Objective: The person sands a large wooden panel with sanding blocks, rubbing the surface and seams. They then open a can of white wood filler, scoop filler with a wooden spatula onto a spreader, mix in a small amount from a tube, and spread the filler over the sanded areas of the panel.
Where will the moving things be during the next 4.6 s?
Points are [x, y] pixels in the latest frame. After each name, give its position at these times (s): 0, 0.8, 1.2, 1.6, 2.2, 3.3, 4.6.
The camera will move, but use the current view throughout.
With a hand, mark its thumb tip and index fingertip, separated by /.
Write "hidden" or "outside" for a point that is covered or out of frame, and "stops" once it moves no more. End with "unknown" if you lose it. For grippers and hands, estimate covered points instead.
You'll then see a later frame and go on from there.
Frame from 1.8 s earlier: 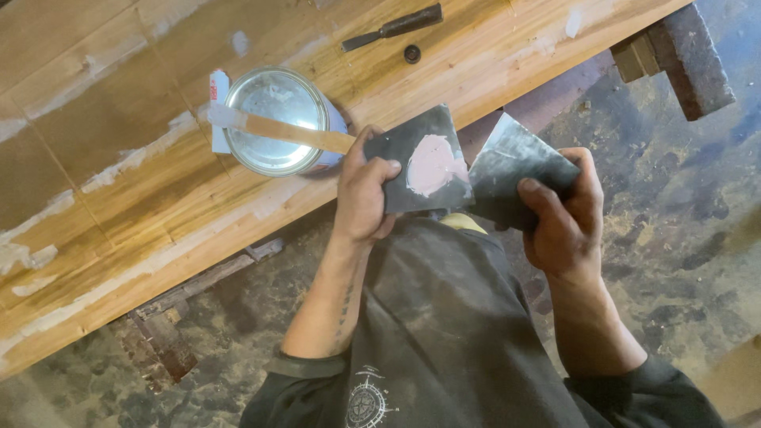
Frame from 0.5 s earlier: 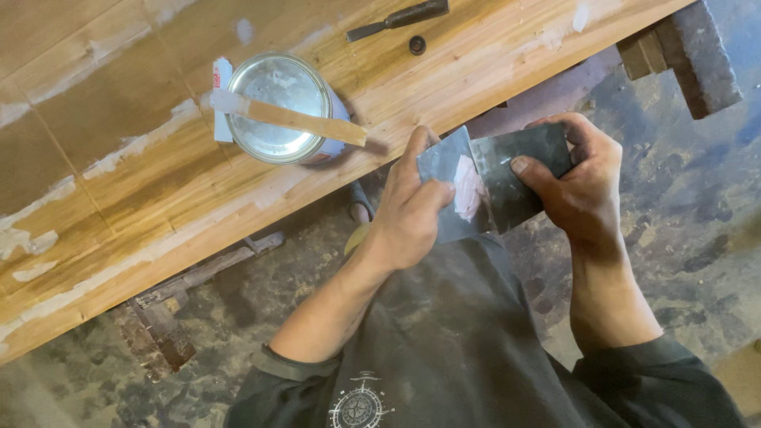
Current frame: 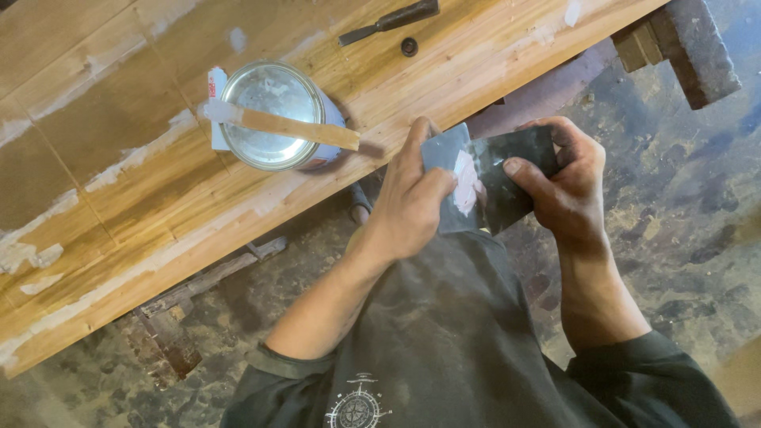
dark metal spreader: [451, 181] [425, 173] [417, 146] [429, 148] [424, 140] [722, 140] outside
dark metal spreader: [512, 175] [463, 186] [562, 145] [487, 179] [536, 156] outside outside
left hand: [445, 171]/[445, 152] [420, 151]/[414, 144] [389, 136]/[398, 115] [396, 143]/[408, 111] [393, 144]/[398, 106] [714, 116]/[736, 106] outside
right hand: [511, 161]/[519, 136] [458, 180]/[462, 160] [574, 153]/[600, 145] [487, 199]/[498, 193] [553, 178]/[558, 150] outside outside

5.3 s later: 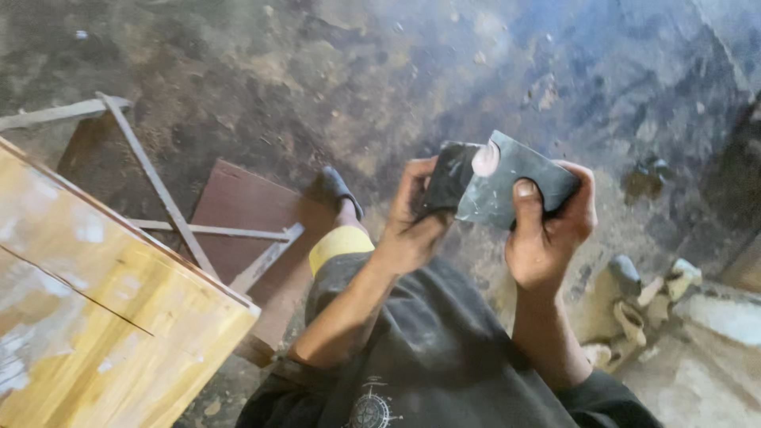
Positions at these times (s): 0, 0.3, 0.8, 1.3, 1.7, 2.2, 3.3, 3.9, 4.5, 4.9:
dark metal spreader: [452, 175] [404, 128] [375, 88] [367, 86] [365, 88] [361, 77] [377, 94] [366, 102] [358, 129] [342, 131]
dark metal spreader: [514, 182] [457, 120] [400, 61] [386, 57] [370, 54] [359, 80] [381, 102] [427, 56] [397, 104] [410, 113]
left hand: [449, 216]/[445, 167] [405, 168]/[402, 116] [379, 141]/[357, 72] [379, 135]/[350, 68] [379, 139]/[345, 73] [377, 135]/[342, 75] [388, 139]/[360, 86] [361, 143]/[347, 91] [330, 132]/[331, 98] [313, 138]/[312, 109]
right hand: [527, 182]/[541, 179] [463, 122]/[480, 111] [403, 81]/[390, 61] [406, 87]/[372, 73] [395, 88]/[361, 70] [383, 91]/[356, 79] [411, 99]/[374, 83] [434, 66]/[423, 51] [412, 136]/[396, 118] [428, 137]/[408, 123]

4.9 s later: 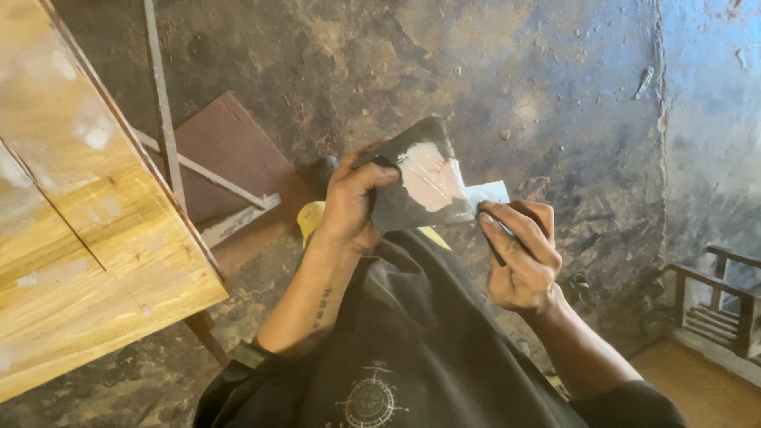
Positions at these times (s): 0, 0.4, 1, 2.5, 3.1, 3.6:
dark metal spreader: [413, 177] [423, 172] [421, 167] outside outside outside
dark metal spreader: [489, 206] [544, 186] [540, 190] outside hidden hidden
left hand: [386, 172]/[392, 139] [399, 168]/[403, 135] [395, 156]/[415, 120] outside outside outside
right hand: [493, 232]/[485, 214] [563, 216]/[566, 183] [552, 173]/[559, 149] outside unknown

